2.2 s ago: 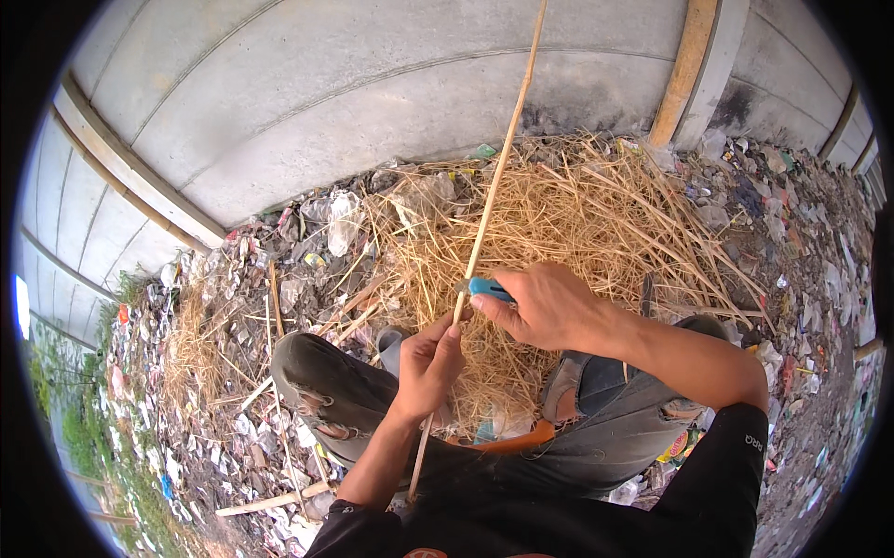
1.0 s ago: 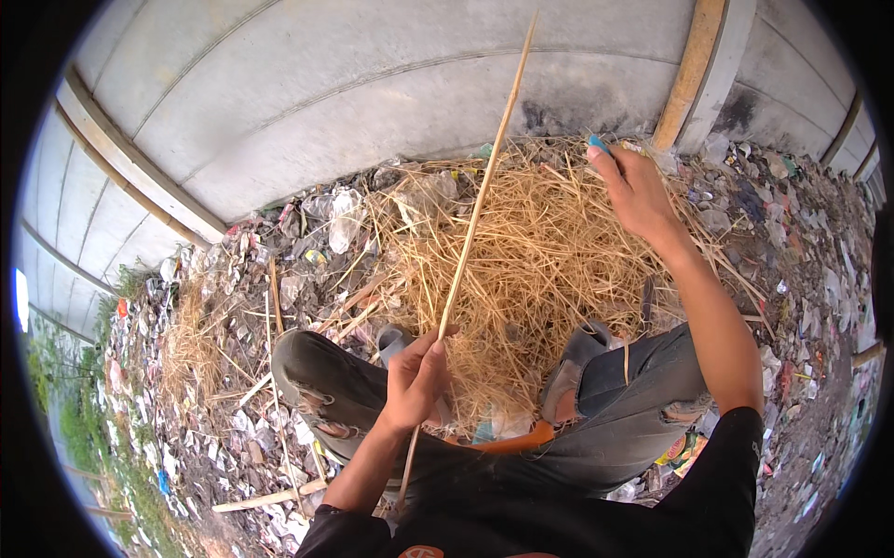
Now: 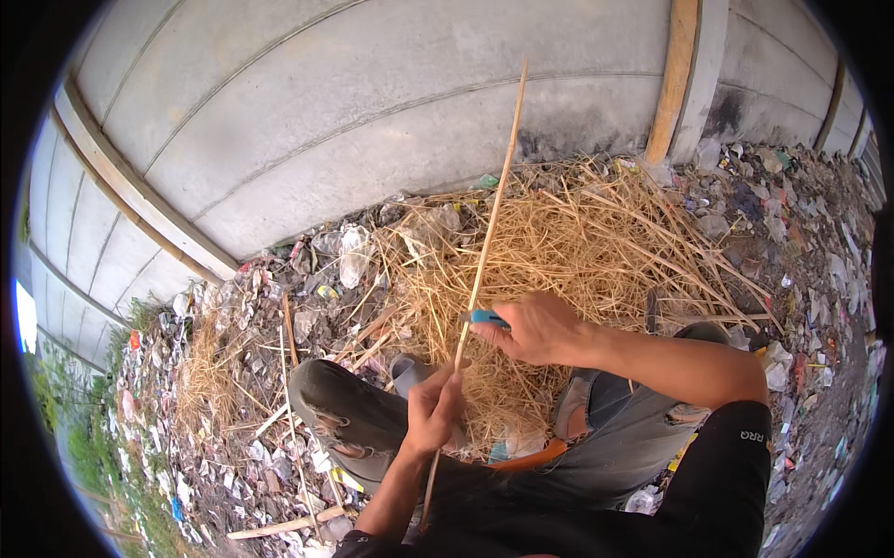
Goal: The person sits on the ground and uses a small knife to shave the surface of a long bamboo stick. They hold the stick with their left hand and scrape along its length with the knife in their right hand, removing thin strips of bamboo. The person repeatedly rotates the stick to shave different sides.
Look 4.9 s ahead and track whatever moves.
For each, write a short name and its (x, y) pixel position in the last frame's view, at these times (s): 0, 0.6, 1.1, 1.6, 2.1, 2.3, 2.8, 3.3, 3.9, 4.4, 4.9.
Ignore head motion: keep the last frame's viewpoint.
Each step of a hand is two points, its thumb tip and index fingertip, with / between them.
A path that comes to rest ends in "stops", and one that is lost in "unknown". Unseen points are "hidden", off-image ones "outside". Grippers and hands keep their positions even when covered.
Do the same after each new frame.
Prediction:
long thin bamboo stick: (476, 289) (479, 278) (509, 277) (500, 255) (475, 219) (480, 226) (470, 236) (514, 218) (530, 232) (525, 226) (491, 232)
blue utility knife: (487, 318) (543, 207) (561, 177) (534, 182) (473, 245) (500, 177) (459, 287) (524, 239) (557, 231) (549, 238) (503, 289)
left hand: (456, 376)/(468, 361) (453, 395)/(462, 375) (460, 408)/(467, 388) (469, 358)/(479, 343) (457, 289)/(470, 277) (462, 297)/(477, 283) (454, 295)/(472, 287) (472, 311)/(500, 308) (485, 317)/(492, 311) (500, 328)/(522, 303) (476, 310)/(489, 297)
right hand: (477, 329)/(514, 327) (539, 217)/(550, 218) (558, 174)/(574, 207) (532, 179)/(547, 216) (473, 238)/(500, 259) (490, 188)/(512, 218) (459, 273)/(482, 281) (494, 255)/(518, 265) (522, 238)/(541, 255) (520, 249)/(505, 248) (491, 298)/(519, 299)

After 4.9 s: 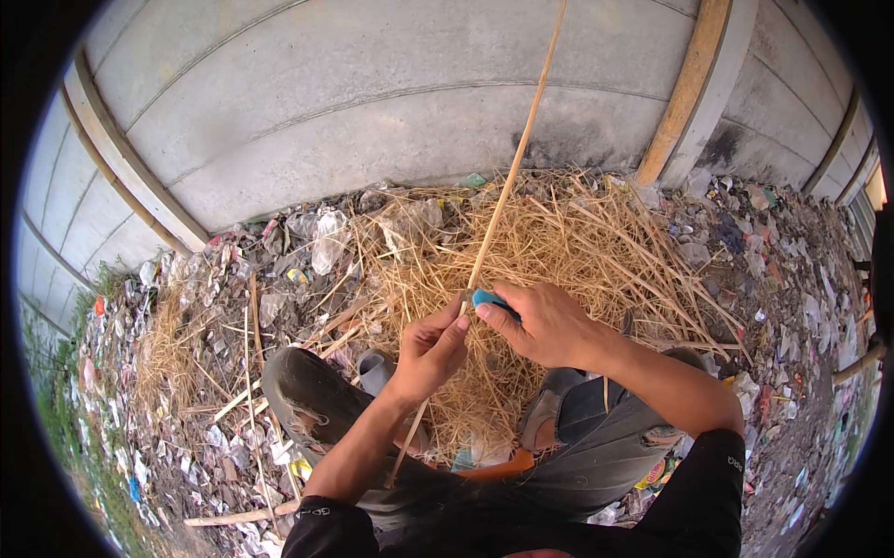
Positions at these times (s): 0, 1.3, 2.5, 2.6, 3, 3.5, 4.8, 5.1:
long thin bamboo stick: (487, 240) (475, 272) (476, 289) (479, 293) (485, 306) (517, 304) (479, 273) (462, 273)
blue utility knife: (494, 303) (483, 316) (496, 342) (481, 367) (535, 244) (647, 155) (506, 298) (480, 295)
left hand: (464, 322)/(477, 309) (455, 355)/(463, 328) (455, 377)/(466, 341) (458, 376)/(467, 338) (456, 400)/(460, 359) (432, 439)/(434, 404) (444, 384)/(451, 359) (438, 382)/(443, 359)
right hand: (483, 312)/(509, 313) (476, 319)/(512, 321) (483, 360)/(509, 356) (468, 386)/(497, 374) (518, 245)/(538, 272) (641, 141)/(631, 181) (495, 308)/(519, 317) (470, 311)/(496, 316)

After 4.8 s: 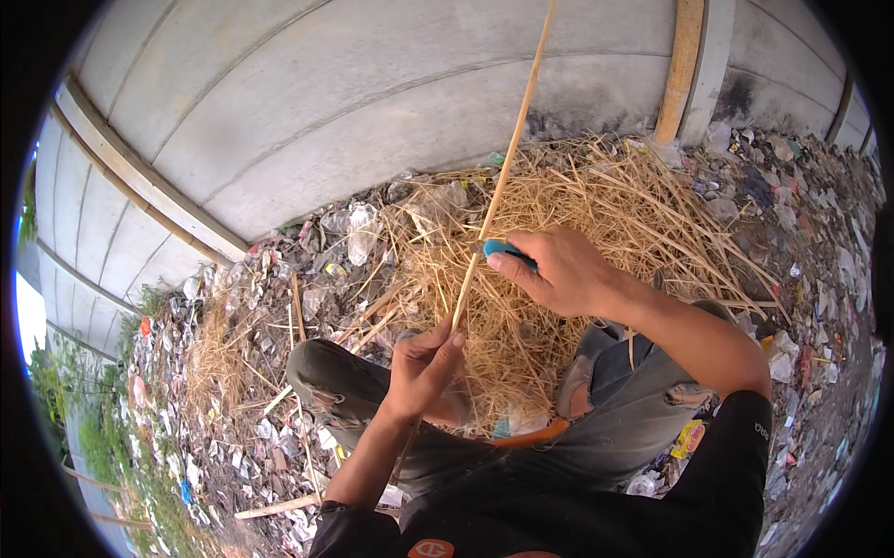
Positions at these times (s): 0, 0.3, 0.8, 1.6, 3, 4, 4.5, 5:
long thin bamboo stick: (485, 234) (471, 237) (472, 232) (498, 263) (468, 286) (462, 286) (460, 296) (452, 289)
blue utility knife: (507, 252) (486, 254) (470, 298) (571, 166) (501, 241) (491, 281) (484, 286) (589, 165)
left hand: (461, 342)/(467, 318) (456, 340)/(461, 319) (451, 347)/(456, 326) (455, 386)/(458, 358) (463, 325)/(468, 314) (457, 322)/(460, 294) (452, 332)/(459, 308) (439, 353)/(445, 326)
right hand: (494, 260)/(525, 272) (476, 268)/(506, 274) (470, 290)/(503, 294) (536, 162)/(532, 181) (484, 249)/(524, 264) (478, 292)/(515, 300) (477, 283)/(515, 290) (576, 123)/(581, 169)

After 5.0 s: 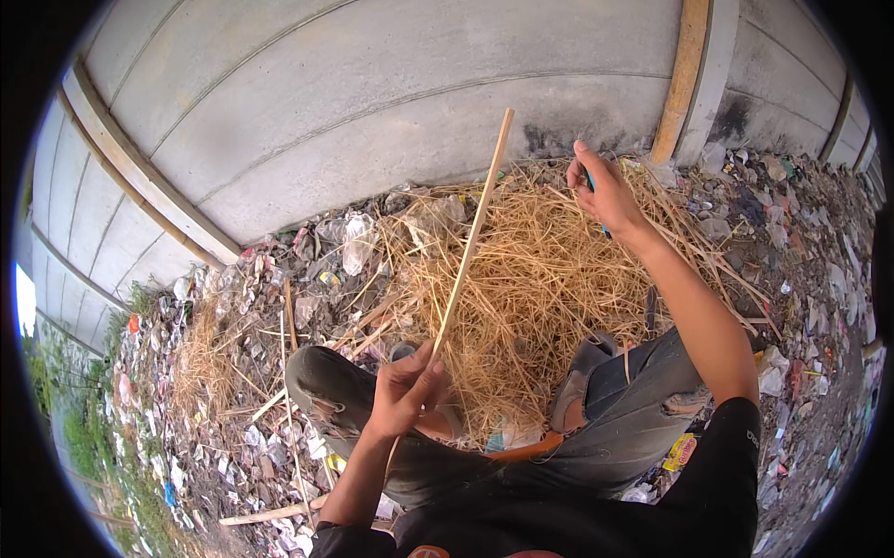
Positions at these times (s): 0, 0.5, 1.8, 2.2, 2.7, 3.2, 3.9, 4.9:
blue utility knife: (591, 186) (475, 315) (469, 326) (479, 291) (561, 158) (503, 227) (539, 171) (477, 291)
left hand: (439, 368)/(444, 341) (448, 329)/(453, 355) (445, 340)/(452, 334) (444, 347)/(453, 343) (427, 354)/(436, 346) (442, 352)/(449, 345) stops
right hand: (580, 144)/(582, 189) (466, 329)/(497, 325) (456, 343)/(489, 329) (467, 300)/(495, 303) (549, 160)/(567, 202) (483, 243)/(511, 261) (527, 166)/(549, 203) (466, 298)/(501, 310)

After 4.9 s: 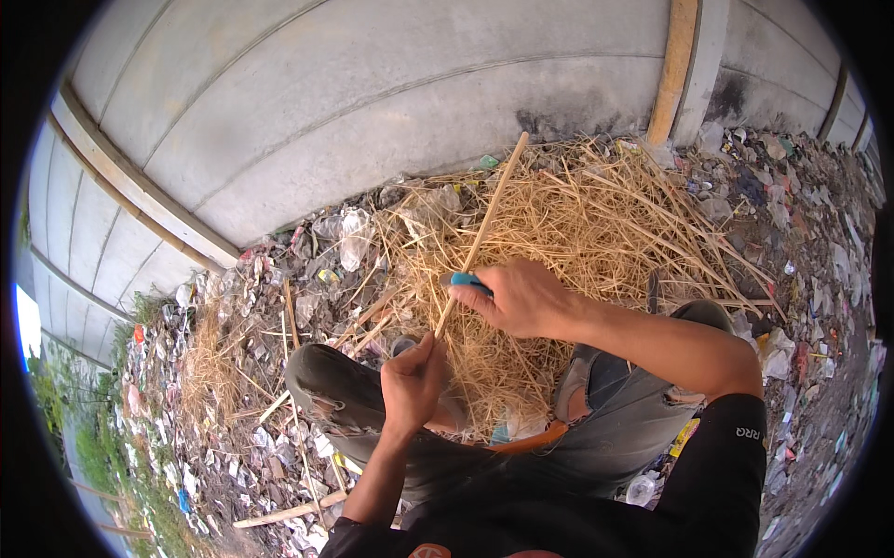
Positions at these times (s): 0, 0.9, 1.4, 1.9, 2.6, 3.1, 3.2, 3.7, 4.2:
long thin bamboo stick: (446, 314) (438, 312) (436, 328) (437, 306) (447, 302) (455, 312) (450, 310) (397, 312) (437, 290)
blue utility knife: (469, 283) (471, 269) (614, 117) (465, 279) (474, 287) (488, 273) (474, 308) (521, 207) (473, 305)
left hand: (441, 349)/(439, 342) (434, 343)/(441, 343) (424, 372)/(425, 363) (433, 335)/(429, 330) (439, 331)/(436, 325) (448, 352)/(441, 344) (440, 348)/(434, 341) (407, 348)/(406, 346) (454, 318)/(446, 335)
right hand: (458, 292)/(495, 302) (458, 285)/(500, 292) (596, 98)/(611, 146) (453, 284)/(495, 293) (459, 300)/(502, 304) (472, 284)/(514, 298) (461, 319)/(501, 318) (505, 218)/(539, 226) (473, 312)/(499, 300)

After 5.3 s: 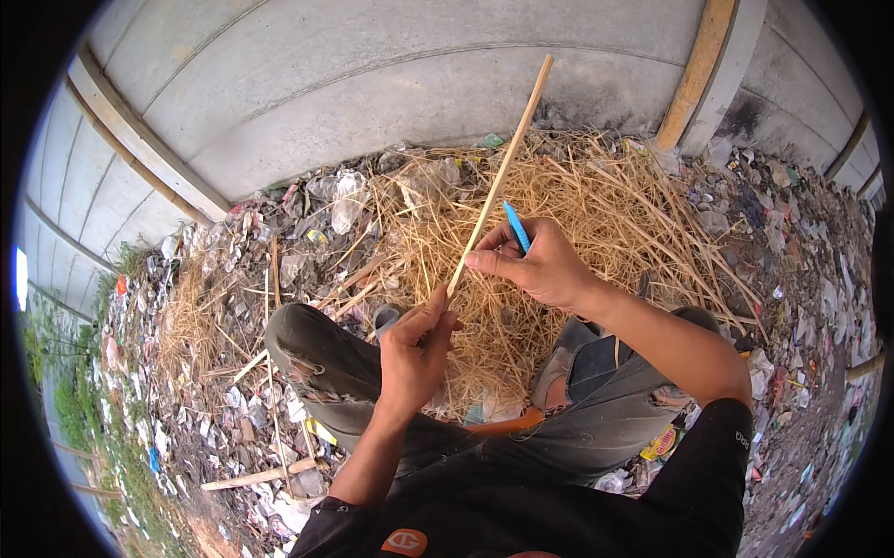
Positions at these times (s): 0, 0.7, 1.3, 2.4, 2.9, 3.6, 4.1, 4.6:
long thin bamboo stick: (465, 258) (493, 240) (540, 218) (495, 206) (515, 206) (486, 211) (491, 203) (490, 202)
blue utility knife: (520, 233) (553, 210) (631, 161) (529, 202) (564, 153) (509, 192) (490, 230) (516, 187)
left hand: (448, 319)/(443, 289) (451, 339)/(454, 326) (428, 380)/(436, 373) (429, 352)/(431, 342) (430, 357)/(429, 347) (433, 347)/(429, 335) (430, 343)/(427, 329) (432, 333)/(429, 318)
right hand: (473, 262)/(486, 266) (504, 219)/(506, 234) (599, 127)/(591, 134) (511, 214)/(520, 219) (560, 156)/(569, 166) (511, 194)/(517, 204) (488, 226)/(501, 240) (508, 195)/(521, 211)

